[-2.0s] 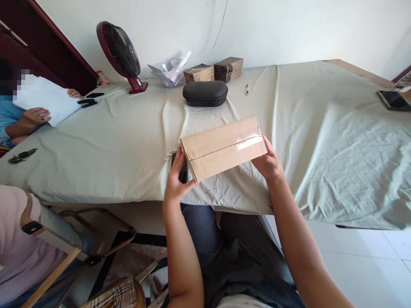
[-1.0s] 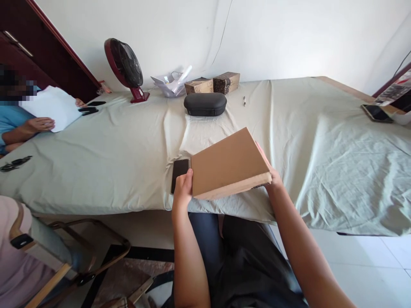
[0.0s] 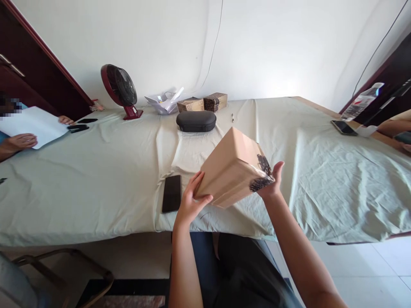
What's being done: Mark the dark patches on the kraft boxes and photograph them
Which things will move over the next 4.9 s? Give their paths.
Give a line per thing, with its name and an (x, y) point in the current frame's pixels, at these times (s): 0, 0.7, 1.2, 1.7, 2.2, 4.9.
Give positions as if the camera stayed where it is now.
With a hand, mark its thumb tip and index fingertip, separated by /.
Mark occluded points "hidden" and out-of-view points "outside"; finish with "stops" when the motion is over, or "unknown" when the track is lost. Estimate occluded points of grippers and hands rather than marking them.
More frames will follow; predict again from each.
large kraft cardboard box with a black scribbled corner: (234, 169) (229, 164) (227, 164) (226, 163) (215, 177) (209, 172)
left hand: (210, 195)/(203, 175) (217, 191)/(194, 155) (208, 176)/(199, 147) (212, 176)/(201, 147) (186, 176)/(195, 163) unknown

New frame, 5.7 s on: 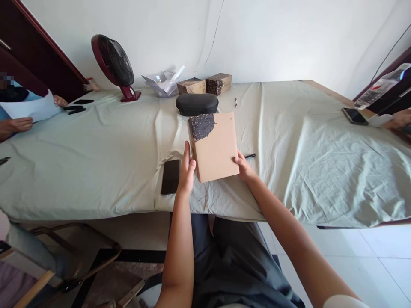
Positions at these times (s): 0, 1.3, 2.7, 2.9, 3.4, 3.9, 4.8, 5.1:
large kraft cardboard box with a black scribbled corner: (215, 147) (220, 141) stops
left hand: (194, 159)/(188, 141) (198, 164)/(192, 142) (205, 164)/(201, 148) (206, 164)/(203, 150) (213, 168)/(206, 152) (211, 169)/(205, 155) (214, 168)/(208, 153) (215, 168)/(208, 151)
right hand: (233, 157)/(225, 145) (238, 158)/(229, 145) (241, 141)/(224, 138) (242, 139)/(229, 135) (238, 140)/(231, 134) (236, 140)/(230, 134) (241, 139)/(232, 134) (245, 137)/(235, 137)

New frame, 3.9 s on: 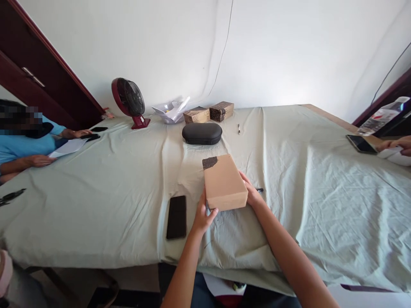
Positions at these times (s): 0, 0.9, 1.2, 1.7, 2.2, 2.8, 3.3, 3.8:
large kraft cardboard box with a black scribbled corner: (225, 182) (225, 178) (226, 180) (229, 184) (229, 183) (230, 185) (231, 181) (224, 167)
left hand: (216, 208)/(209, 191) (219, 206)/(212, 188) (220, 207)/(213, 187) (221, 208)/(214, 185) (219, 208)/(212, 184) (217, 210)/(212, 186) (220, 209)/(208, 186) (214, 191)/(204, 169)
right hand: (240, 180)/(234, 170) (246, 178)/(236, 170) (249, 176)/(239, 173) (253, 184)/(244, 180) (253, 185)/(245, 180) (249, 187)/(243, 181) (252, 196)/(238, 187) (240, 184)/(234, 171)

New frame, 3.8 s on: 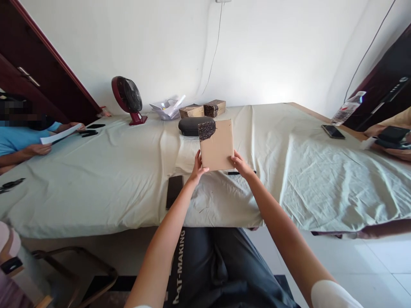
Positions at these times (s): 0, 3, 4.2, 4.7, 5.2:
large kraft cardboard box with a black scribbled corner: (216, 145) (219, 155) (230, 159) (219, 155) (218, 153)
left hand: (208, 167)/(200, 151) (205, 174)/(207, 159) (209, 178)/(209, 159) (198, 166)/(192, 155) unknown

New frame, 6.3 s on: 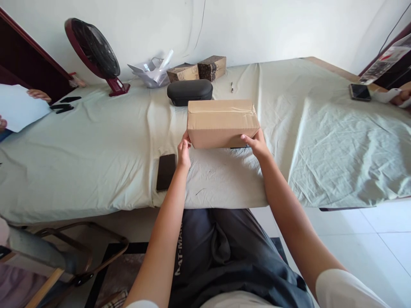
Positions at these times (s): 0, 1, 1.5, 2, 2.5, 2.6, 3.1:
large kraft cardboard box with a black scribbled corner: (222, 123) (213, 123) (229, 116) (229, 118) (219, 113) (222, 118) (221, 124)
left hand: (182, 140)/(192, 130) (189, 143)/(181, 128) (201, 148)/(194, 129) (206, 155)/(199, 137) (201, 145)/(196, 129) (196, 141)/(190, 126) (194, 153)/(199, 131)
right hand: (242, 136)/(244, 116) (253, 128)/(244, 114) (241, 135)/(235, 115) (244, 137)/(237, 121) unknown

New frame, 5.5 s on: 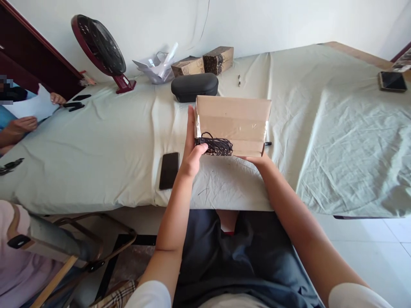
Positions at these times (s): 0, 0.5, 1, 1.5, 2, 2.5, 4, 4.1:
large kraft cardboard box with a black scribbled corner: (232, 127) (237, 122) (235, 124) (203, 131) (202, 133) (209, 132) (207, 130) (204, 130)
black marker pen: (268, 144) (268, 144) (268, 144) (247, 142) (248, 142) (255, 127) (185, 79) (182, 95)
left hand: (205, 141)/(197, 112) (217, 134)/(209, 96) (216, 150)/(205, 107) (189, 145)/(178, 120) (189, 146)/(179, 119) (196, 149)/(181, 120) (206, 147)/(181, 122) (206, 145)/(180, 122)

